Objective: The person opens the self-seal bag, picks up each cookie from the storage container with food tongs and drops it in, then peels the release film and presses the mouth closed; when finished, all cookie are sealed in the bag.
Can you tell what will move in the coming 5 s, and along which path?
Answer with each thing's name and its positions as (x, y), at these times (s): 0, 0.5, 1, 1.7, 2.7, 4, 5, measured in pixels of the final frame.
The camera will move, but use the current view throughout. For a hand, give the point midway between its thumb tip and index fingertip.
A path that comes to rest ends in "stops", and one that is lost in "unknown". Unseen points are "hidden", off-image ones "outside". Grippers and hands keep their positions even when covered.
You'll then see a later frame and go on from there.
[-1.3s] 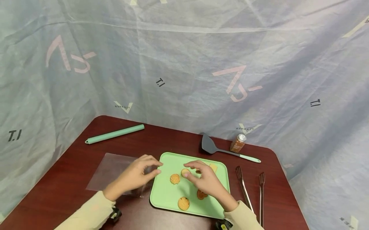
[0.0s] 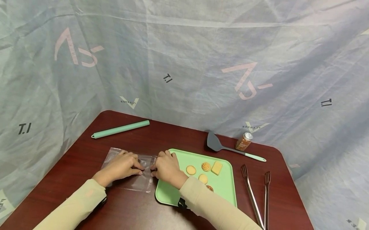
clear self-seal plastic bag: (130, 171) (131, 168) (132, 166) (134, 168) stops
metal food tongs: (259, 197) (259, 197) (259, 197) (259, 197) (257, 191) (217, 180) (207, 180)
left hand: (145, 172) (145, 165) (143, 163) (143, 164) (145, 164) stops
right hand: (152, 173) (154, 173) (161, 162) (262, 190) (258, 193) (217, 184) (207, 183)

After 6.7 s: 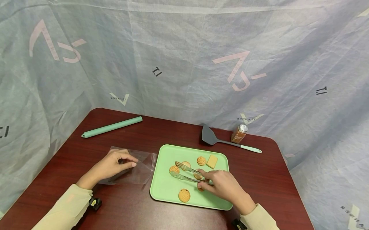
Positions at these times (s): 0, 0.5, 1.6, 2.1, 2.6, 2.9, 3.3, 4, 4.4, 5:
metal food tongs: (197, 176) (194, 175) (162, 171) (156, 169) (152, 169) (151, 168) (161, 170) (216, 182) (223, 175) (220, 172)
swirl butter cookie: (174, 171) (171, 170) (141, 168) (135, 166) (135, 168) stops
right hand: (199, 179) (197, 178) (165, 173) (160, 173) (155, 170) (155, 171) (164, 173) (218, 184) (226, 177) (222, 173)

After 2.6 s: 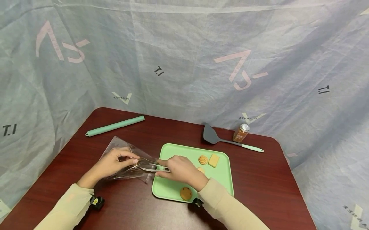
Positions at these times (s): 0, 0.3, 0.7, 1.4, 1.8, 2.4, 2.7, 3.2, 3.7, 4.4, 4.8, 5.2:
metal food tongs: (154, 167) (154, 166) (163, 168) (217, 181) (225, 174) (222, 171) (223, 171) (223, 172) (224, 171) (221, 170) stops
right hand: (157, 169) (157, 169) (166, 171) (219, 183) (227, 175) (223, 172) (225, 173) (225, 174) (225, 173) (222, 171) stops

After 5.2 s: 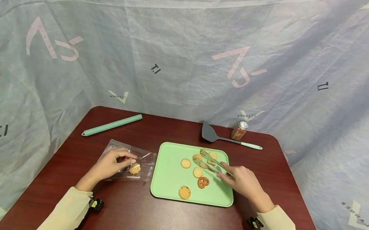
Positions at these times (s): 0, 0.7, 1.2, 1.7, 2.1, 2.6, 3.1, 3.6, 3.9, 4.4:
metal food tongs: (219, 167) (218, 168) (218, 167) (217, 168) (217, 168) (210, 167) (178, 171) (160, 169) (155, 168) (150, 168)
swirl butter cookie: (197, 158) (197, 157) (197, 158) (196, 158) (196, 158) (188, 157) (154, 166) (138, 165) (134, 164) hidden
right hand: (220, 169) (220, 169) (219, 169) (219, 169) (219, 169) (213, 169) (181, 172) (164, 171) (160, 170) (154, 168)

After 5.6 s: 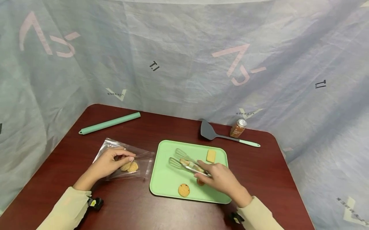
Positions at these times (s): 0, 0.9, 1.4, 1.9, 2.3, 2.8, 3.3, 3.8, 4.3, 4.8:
metal food tongs: (195, 168) (230, 167) (226, 167) (232, 169) (230, 169) (229, 169) (218, 169) (183, 171) (163, 167) (157, 168)
rectangular yellow biscuit: (211, 156) (212, 155) (212, 156) (212, 156) (210, 157) (209, 158) (197, 157) (157, 164) (137, 161) (133, 161)
right hand: (197, 169) (233, 169) (228, 168) (234, 172) (233, 172) (232, 173) (221, 173) (187, 174) (167, 169) (160, 169)

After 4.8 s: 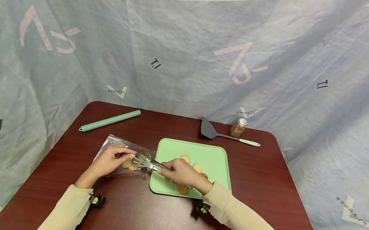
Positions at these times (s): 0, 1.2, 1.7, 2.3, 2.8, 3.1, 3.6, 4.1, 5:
metal food tongs: (157, 165) (152, 164) (185, 169) (221, 175) (213, 172) (210, 171) (207, 169) (211, 166) (207, 166)
right hand: (161, 167) (157, 166) (189, 171) (224, 178) (217, 175) (213, 173) (210, 171) (214, 167) (209, 167)

